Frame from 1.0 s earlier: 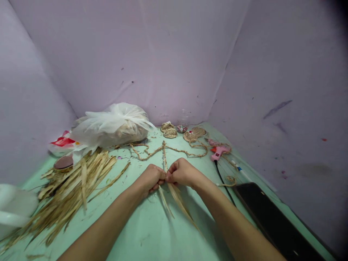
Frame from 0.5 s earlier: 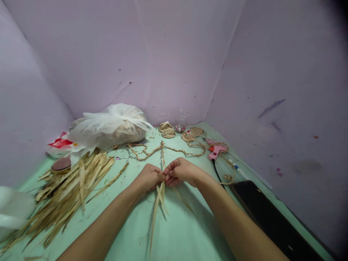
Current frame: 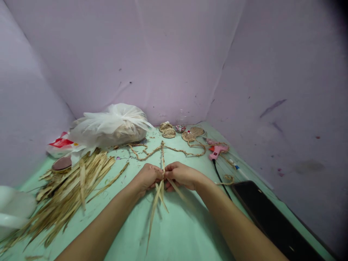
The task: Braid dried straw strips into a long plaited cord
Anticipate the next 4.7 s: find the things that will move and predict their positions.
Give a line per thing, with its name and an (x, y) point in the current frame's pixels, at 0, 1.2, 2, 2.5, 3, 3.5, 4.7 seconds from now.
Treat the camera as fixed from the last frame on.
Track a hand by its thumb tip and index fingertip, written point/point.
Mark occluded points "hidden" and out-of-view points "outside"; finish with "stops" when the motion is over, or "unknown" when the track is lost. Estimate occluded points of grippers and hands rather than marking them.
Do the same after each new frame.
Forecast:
left hand: (164, 177)/(162, 179) (172, 188)/(172, 190) (159, 180)/(160, 182) (163, 180)/(159, 181) (161, 180)/(160, 179) (163, 179)/(161, 180) (166, 178)/(168, 181)
right hand: (165, 179)/(163, 179) (164, 174)/(165, 174) (170, 178)/(165, 178) (168, 184)/(165, 184) (160, 184)/(164, 185) (163, 175)/(164, 180) (166, 178)/(167, 178)

